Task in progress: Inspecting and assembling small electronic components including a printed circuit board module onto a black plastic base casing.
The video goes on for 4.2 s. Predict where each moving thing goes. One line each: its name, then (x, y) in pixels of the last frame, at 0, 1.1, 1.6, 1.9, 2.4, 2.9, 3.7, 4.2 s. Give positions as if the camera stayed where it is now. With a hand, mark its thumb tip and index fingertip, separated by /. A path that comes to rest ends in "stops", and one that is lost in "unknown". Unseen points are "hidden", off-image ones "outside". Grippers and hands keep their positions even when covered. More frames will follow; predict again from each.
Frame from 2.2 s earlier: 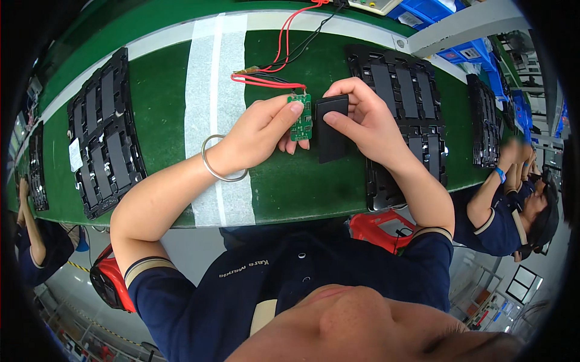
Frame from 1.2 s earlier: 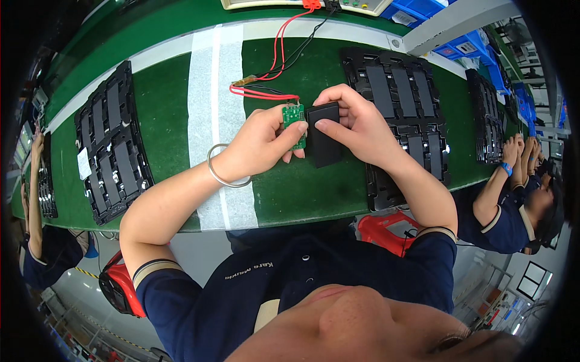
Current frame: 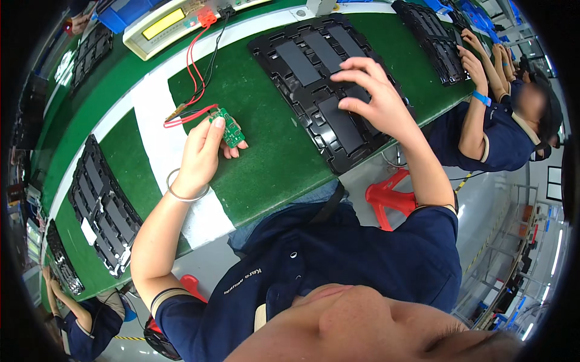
green circuit board with test leads: (227, 128) (231, 124) hidden hidden hidden hidden (265, 114) (236, 109)
black plastic six-slot tray: (326, 86) (343, 74) (230, 101) (135, 142) (97, 193) (96, 210) (101, 203) (101, 203)
flat black battery: (342, 124) (343, 117) (264, 168) (142, 208) (107, 244) stops
left hand: (218, 117)/(235, 129) (224, 114)/(237, 129) (247, 124)/(242, 112) (283, 121)/(259, 95) (284, 145)/(279, 124) (288, 154)/(292, 133) (275, 122)/(254, 124) (233, 106)/(245, 118)
right hand: (344, 102)/(342, 80) (412, 87)/(400, 69) (357, 76)/(327, 50) (202, 94)/(193, 83) (135, 181)/(124, 151) (117, 208)/(114, 188) (299, 34)/(293, 32) (282, 62)/(272, 46)

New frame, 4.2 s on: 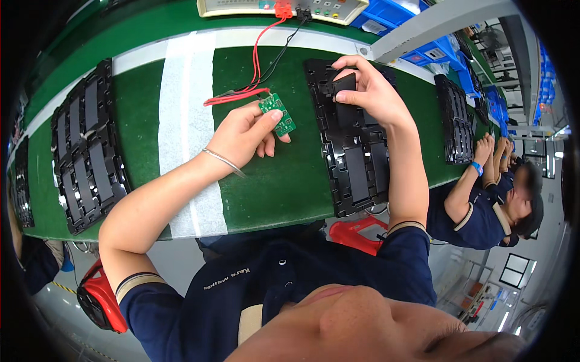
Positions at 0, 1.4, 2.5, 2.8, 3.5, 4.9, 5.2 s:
green circuit board with test leads: (277, 115) (280, 127) (280, 128) (282, 128) (271, 106) (283, 128) (282, 125)
flat black battery: (346, 100) (305, 119) (304, 127) (334, 107) (343, 98) stops
flat black battery: (369, 101) (369, 101) (369, 101) (369, 100) (367, 98) (308, 136) (308, 136)
left hand: (277, 110)/(280, 127) (285, 125)/(280, 140) (278, 121)/(273, 142) (283, 122)/(271, 147) (262, 100)/(265, 123) (283, 122)/(281, 142) (283, 120)/(278, 141)
right hand: (337, 91)/(335, 71) (291, 124)/(296, 98) (288, 129)/(288, 102) (321, 107)/(327, 81) (360, 61)/(362, 59) (291, 132)/(289, 109) (290, 133)/(289, 112)

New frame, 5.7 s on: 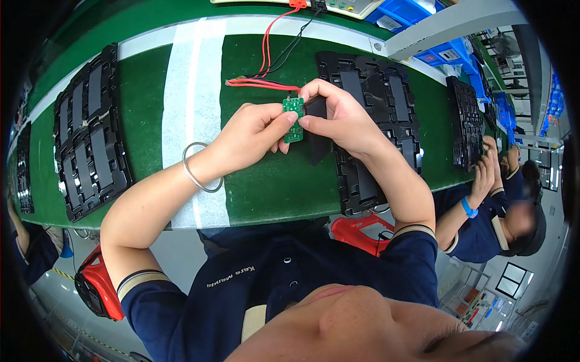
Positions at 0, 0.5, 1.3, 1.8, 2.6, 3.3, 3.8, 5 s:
green circuit board with test leads: (293, 119) (292, 120) (293, 120) (290, 123) (280, 125) (291, 127) (295, 126) (288, 115)
flat black battery: (317, 130) (317, 130) (396, 88) (379, 93) (374, 90) stops
flat black battery: (399, 98) (399, 98) (399, 98) hidden hidden (389, 95) (403, 95) (317, 119)
left hand: (294, 116)/(283, 137) (293, 116)/(282, 137) (295, 117)/(281, 134) (291, 120)/(283, 137) (280, 120)/(271, 140) (292, 124)/(282, 141) (296, 127)/(282, 143) (288, 111)/(289, 130)
right hand: (300, 122)/(300, 106) (299, 121)/(299, 108) (395, 67)/(396, 56) (384, 95)/(382, 66) (355, 89)/(362, 68) (384, 67)/(385, 67) (394, 85)/(403, 71) (299, 119)/(306, 94)

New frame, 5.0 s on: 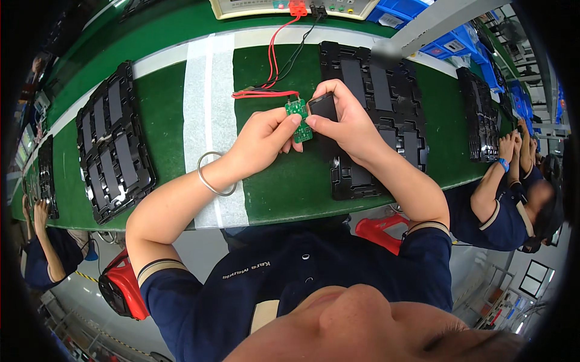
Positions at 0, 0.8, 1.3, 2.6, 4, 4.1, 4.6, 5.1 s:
flat black battery: (325, 122) (326, 121) (327, 123) (327, 121) (403, 92) stops
flat black battery: hidden hidden hidden hidden (402, 150) (405, 149) (403, 131) (327, 119)
right hand: (309, 123)/(314, 99) (307, 114)/(313, 97) (308, 115)/(314, 97) (308, 113)/(313, 94) (394, 116)/(406, 124) (399, 116)/(408, 124) (403, 132)/(404, 96) (309, 109)/(312, 88)

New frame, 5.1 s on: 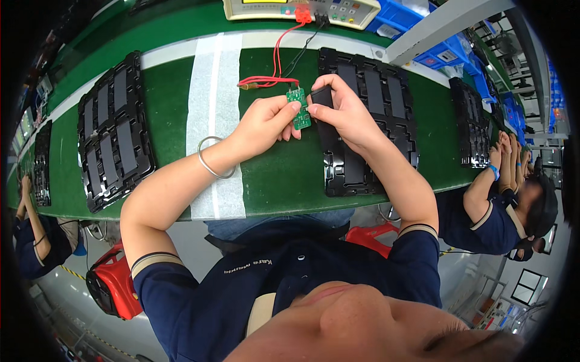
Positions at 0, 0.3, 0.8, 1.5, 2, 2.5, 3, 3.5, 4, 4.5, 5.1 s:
green circuit board with test leads: (299, 109) (298, 113) (298, 113) (296, 115) (296, 114) (296, 114) (295, 115) (284, 106) (287, 114) (294, 114) (296, 119)
flat black battery: (324, 116) (323, 116) (321, 116) (320, 119) (320, 119) (323, 119) (320, 118) (314, 130) (301, 192) (322, 123) (318, 128)
left hand: (297, 104)/(296, 121) (298, 107)/(297, 126) (297, 108)/(294, 128) (295, 109)/(295, 128) (295, 108)/(294, 127) (296, 109)/(295, 127) (294, 109)/(294, 127) (286, 108)/(281, 125) (284, 109)/(278, 126) (295, 107)/(295, 124) (298, 116)/(288, 136)
right hand: (308, 107)/(312, 88) (306, 112)/(310, 92) (305, 113)/(310, 92) (304, 114)/(308, 95) (306, 110)/(310, 92) (307, 112)/(314, 93) (304, 115)/(312, 93) (299, 138)/(305, 116) (280, 193)/(277, 166) (307, 115)/(308, 91) (305, 123)/(309, 101)

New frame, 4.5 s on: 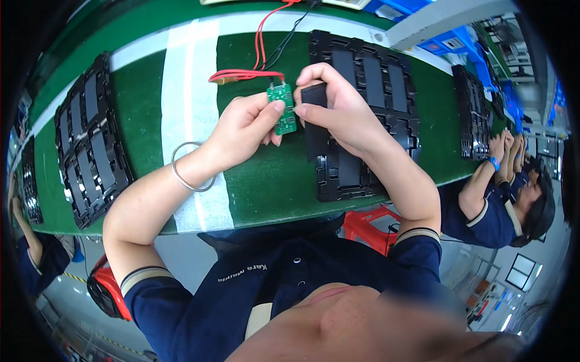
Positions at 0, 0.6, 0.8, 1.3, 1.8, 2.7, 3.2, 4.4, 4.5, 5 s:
green circuit board with test leads: (282, 110) (285, 117) (283, 118) (278, 112) (273, 119) (274, 118) (281, 113) (278, 111) stops
flat black battery: (315, 121) (310, 127) (309, 128) (303, 126) (302, 126) (305, 125) (307, 121) (304, 122) stops
left hand: (283, 102)/(283, 121) (286, 113)/(275, 137) (285, 115)/(275, 135) (279, 109)/(275, 125) (280, 120)/(273, 129) (281, 119)/(279, 128) (279, 124)/(276, 134) stops
right hand: (298, 111)/(298, 83) (295, 121)/(299, 94) (291, 120)/(295, 96) (286, 117)/(287, 102) (290, 118)/(287, 95) (289, 124)/(286, 100) (292, 117)/(296, 99) stops

